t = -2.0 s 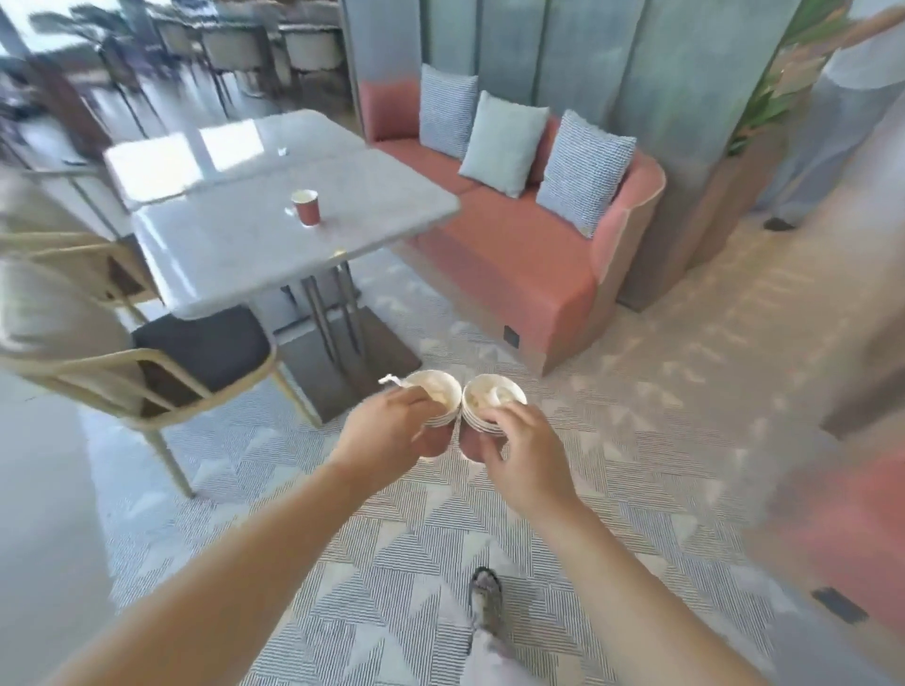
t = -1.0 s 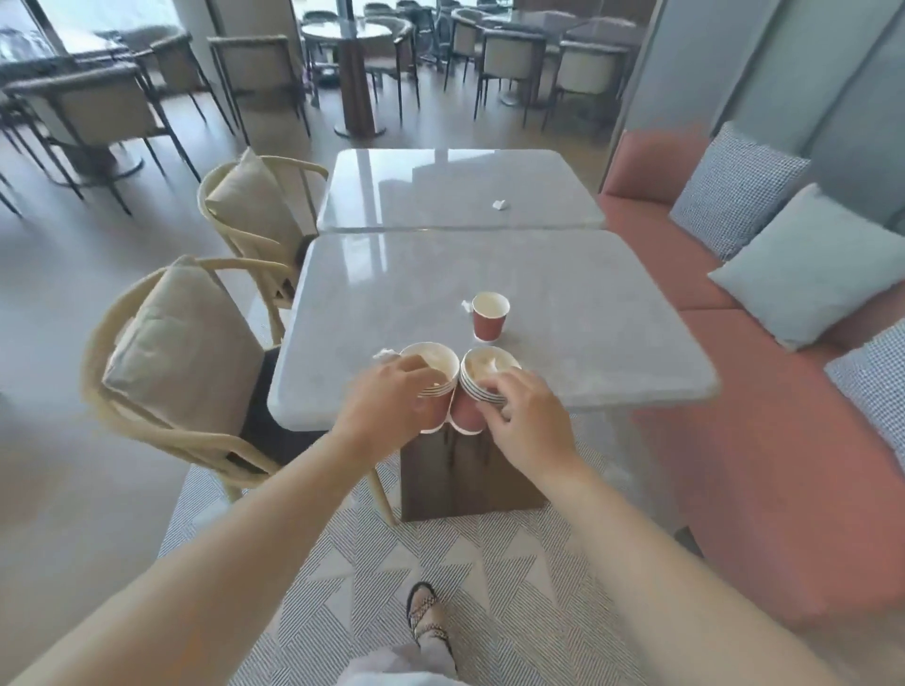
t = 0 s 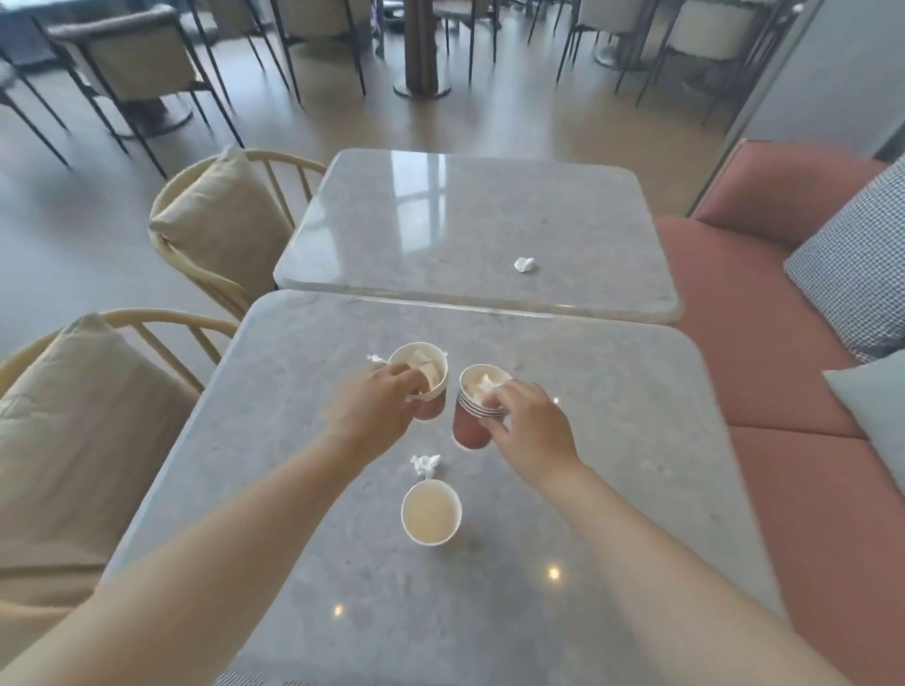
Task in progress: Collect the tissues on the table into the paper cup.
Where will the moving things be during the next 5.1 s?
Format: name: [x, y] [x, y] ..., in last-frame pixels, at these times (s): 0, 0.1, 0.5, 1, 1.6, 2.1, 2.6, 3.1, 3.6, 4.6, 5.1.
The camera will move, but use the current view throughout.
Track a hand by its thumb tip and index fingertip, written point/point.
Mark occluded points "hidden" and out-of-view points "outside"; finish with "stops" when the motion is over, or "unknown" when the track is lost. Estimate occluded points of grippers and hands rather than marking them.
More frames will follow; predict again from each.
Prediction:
stack of red paper cups: [421, 378] [432, 379] [449, 376] [440, 341] [441, 345] [441, 345] [441, 345] [441, 345] [452, 350] [373, 413] [366, 410]
stack of red paper cups: [481, 403] [487, 398] [500, 371] [499, 328] [499, 325] [499, 325] [499, 325] [499, 325] [495, 332] [416, 381] [416, 381]
crumpled white tissue: [525, 265] [525, 265] [525, 265] [525, 265] [525, 265] [525, 265] [517, 285] [501, 301] hidden hidden hidden
left hand: [419, 396]/[420, 388] [432, 396]/[428, 390] [454, 386]/[448, 381] [442, 348]/[439, 342] [486, 285]/[478, 281] [486, 287]/[486, 275] [485, 299]/[484, 280] [472, 284]/[474, 277] [461, 358]/[471, 319] [382, 431]/[371, 371] [361, 445]/[345, 385]
right hand: [487, 420]/[489, 408] [495, 416]/[498, 407] [510, 385]/[509, 381] [505, 342]/[498, 335] [517, 293]/[517, 287] [524, 283]/[523, 265] [524, 286]/[517, 284] [508, 304]/[503, 300] [496, 347]/[491, 338] [448, 419]/[433, 411] [437, 470]/[422, 459]

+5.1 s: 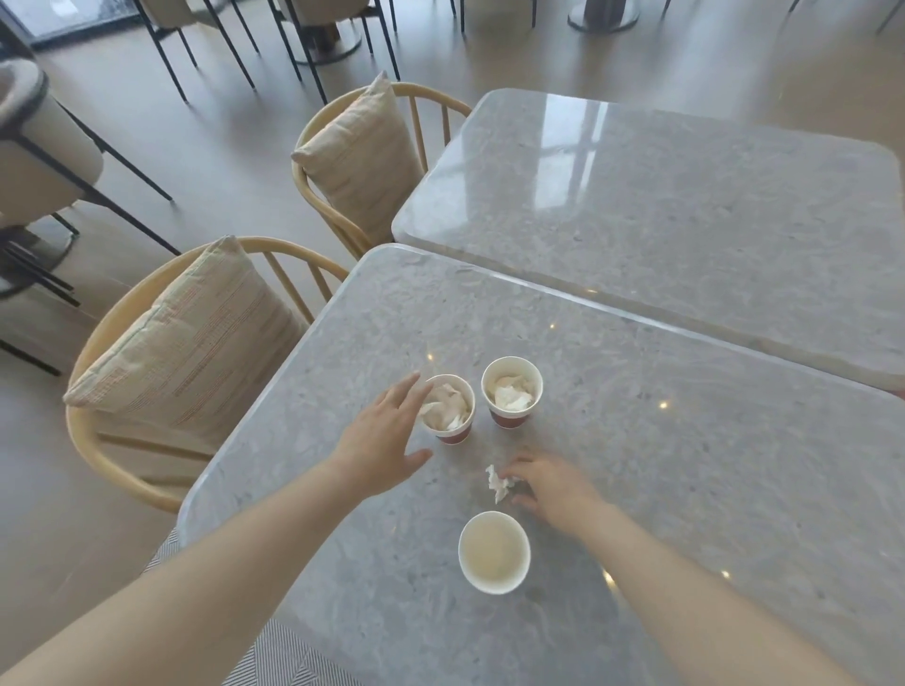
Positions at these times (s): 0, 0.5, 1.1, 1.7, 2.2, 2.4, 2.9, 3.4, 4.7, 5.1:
stack of red paper cups: [448, 409] [448, 409] [458, 402] [453, 395] [440, 412] [436, 419] [425, 454] [411, 501] [413, 489] [393, 445]
stack of red paper cups: [512, 390] [512, 390] [512, 390] [512, 390] [519, 389] [524, 400] [507, 417] [496, 509] [515, 491] [468, 423]
single red paper cup: [493, 552] [493, 552] [493, 552] [493, 552] [493, 552] [493, 552] [493, 552] [493, 552] [506, 519] [465, 452]
crumpled white tissue: [498, 482] [502, 406] hidden hidden hidden hidden hidden hidden hidden hidden
small white tissue scrap: hidden [489, 482] [489, 482] [497, 440] [518, 395] hidden hidden hidden hidden hidden
left hand: [434, 447]/[431, 375] [435, 436]/[437, 369] [461, 429]/[460, 409] [456, 424]/[453, 399] [442, 442]/[446, 406] [438, 448]/[444, 397] [432, 489]/[426, 425] [415, 535]/[420, 476] [402, 526]/[435, 523] [374, 456]/[401, 414]
right hand: [511, 493]/[498, 473] [504, 420]/[501, 411] [507, 463]/[499, 456] [509, 444]/[509, 437] [520, 423]/[518, 404] [529, 418]/[529, 415] [521, 458]/[520, 450] [510, 560]/[505, 548] [522, 525]/[520, 515] [482, 448]/[472, 433]

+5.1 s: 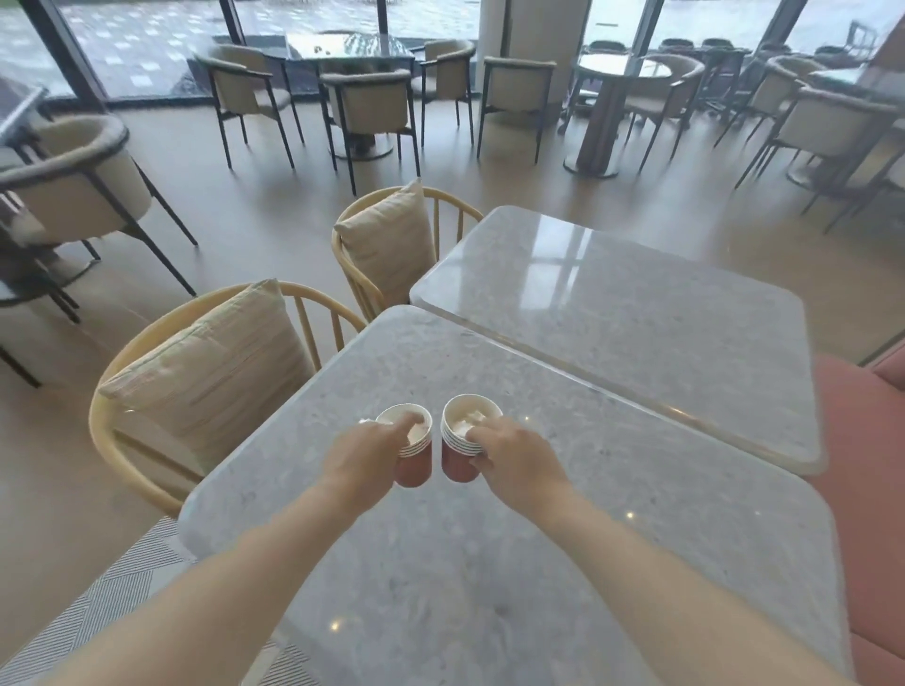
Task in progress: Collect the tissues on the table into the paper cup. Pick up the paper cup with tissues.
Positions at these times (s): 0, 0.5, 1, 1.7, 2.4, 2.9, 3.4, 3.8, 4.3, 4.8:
stack of red paper cups: [409, 443] [230, 382] outside outside outside [15, 91] [84, 59] [119, 41] [129, 30] [90, 22]
stack of red paper cups: [468, 436] [298, 379] outside outside outside [54, 105] [109, 65] [142, 46] [149, 35] [106, 23]
single red paper cup: [460, 465] [289, 416] outside hidden hidden hidden hidden hidden hidden hidden
left hand: [392, 450]/[418, 419] [223, 386]/[248, 369] outside outside outside [10, 107]/[13, 93] [81, 63]/[89, 58] [115, 48]/[120, 41] [129, 35]/[131, 30] [91, 24]/[92, 20]
right hand: [478, 452]/[472, 441] [302, 399]/[277, 368] outside outside outside [55, 113]/[45, 101] [111, 69]/[105, 60] [143, 50]/[140, 43] [152, 38]/[147, 32] [111, 25]/[105, 21]

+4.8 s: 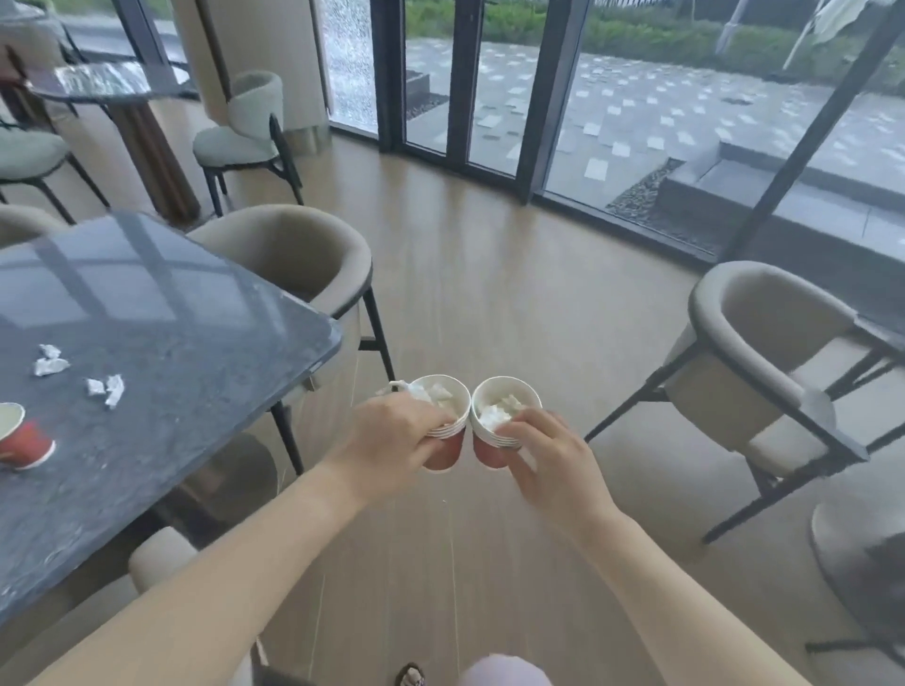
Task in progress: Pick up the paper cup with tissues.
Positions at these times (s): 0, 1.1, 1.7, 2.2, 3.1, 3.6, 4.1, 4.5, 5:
stack of red paper cups: [441, 420] [184, 313] [174, 305] stops
stack of red paper cups: [503, 419] [224, 297] [214, 287] [207, 281] stops
crumpled white tissue pieces: [50, 362] [50, 362] [50, 362] [50, 362] [56, 363] [38, 369] [61, 307] [162, 277] [153, 286]
twisted white tissue pieces: [107, 388] [107, 388] [107, 388] [107, 388] [107, 388] [109, 393] [107, 307] [187, 274] [173, 294]
left hand: [434, 436]/[451, 419] [183, 325]/[186, 321] [163, 313]/[173, 310] [103, 306]/[102, 301] [49, 368]/[60, 360] [25, 380]/[42, 370] [64, 313]/[66, 306] [169, 282]/[168, 275] [150, 298]/[147, 285]
right hand: [507, 449]/[499, 436] [241, 313]/[235, 307] [226, 301]/[219, 297] [147, 297]/[142, 291] [100, 359]/[94, 346] [113, 394]/[93, 395] [109, 303]/[102, 305] [184, 273]/[181, 273] [174, 291]/[161, 294]

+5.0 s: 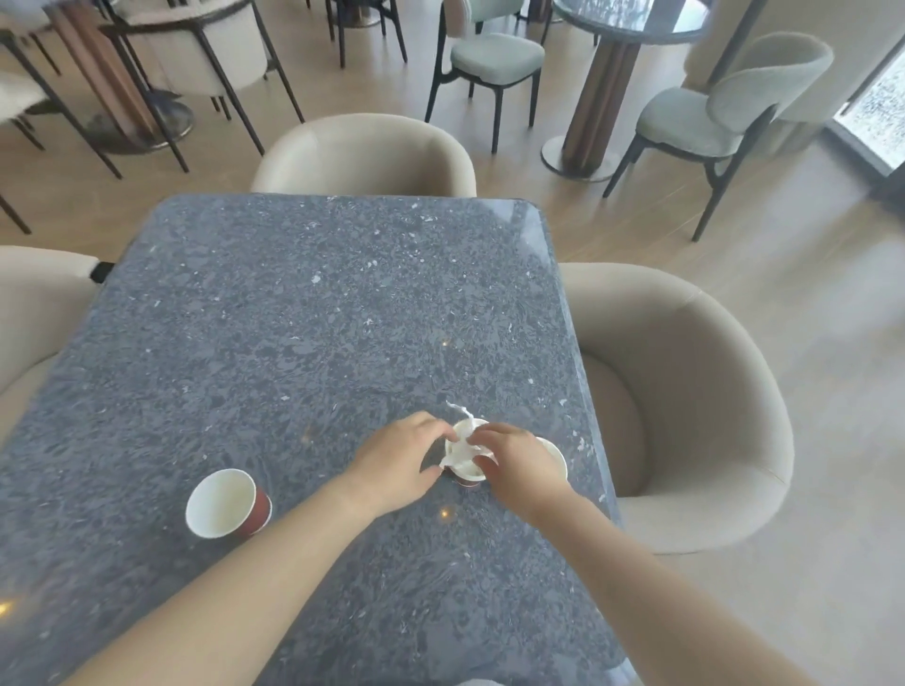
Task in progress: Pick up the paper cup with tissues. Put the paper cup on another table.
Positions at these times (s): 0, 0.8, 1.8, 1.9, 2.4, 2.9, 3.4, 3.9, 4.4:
stack of red paper cups: [468, 453] [475, 451] [432, 447] [412, 447] [265, 451] [205, 491] [353, 473] [496, 451] [585, 439]
stack of red paper cups: [553, 458] [553, 458] [489, 450] [470, 451] [374, 452] [285, 472] [405, 460] [554, 468] [649, 479]
single red paper cup: [229, 505] [229, 505] [229, 505] [229, 505] [229, 505] [229, 505] [343, 511] [457, 491] [574, 470]
left hand: [446, 461]/[458, 432] [454, 477]/[488, 444] [432, 464]/[439, 455] [414, 465]/[424, 448] [243, 509]/[256, 485] [171, 541]/[184, 521] [324, 494]/[338, 496] [499, 476]/[501, 476] [562, 464]/[592, 458]
right hand: [482, 455]/[466, 440] [514, 441]/[504, 431] [503, 470]/[490, 465] [488, 468]/[474, 462] [389, 472]/[375, 461] [294, 493]/[285, 482] [398, 493]/[394, 491] [554, 500]/[546, 496] [653, 501]/[645, 487]

